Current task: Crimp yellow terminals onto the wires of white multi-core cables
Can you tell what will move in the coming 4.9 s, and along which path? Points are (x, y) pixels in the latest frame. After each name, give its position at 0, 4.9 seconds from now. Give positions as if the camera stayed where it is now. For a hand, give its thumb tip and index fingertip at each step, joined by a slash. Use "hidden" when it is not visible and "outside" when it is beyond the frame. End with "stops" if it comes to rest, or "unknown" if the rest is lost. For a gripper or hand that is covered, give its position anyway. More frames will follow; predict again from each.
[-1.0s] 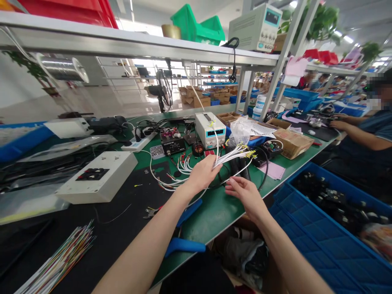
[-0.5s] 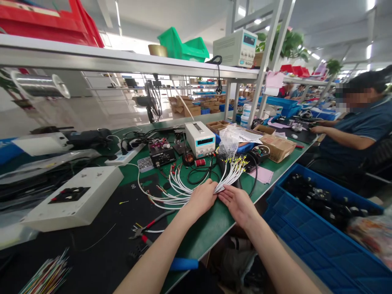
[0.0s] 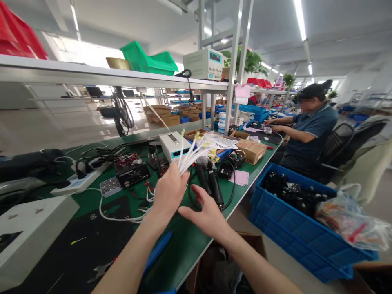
right hand: (181, 210)/(191, 185) (112, 173)/(116, 167)

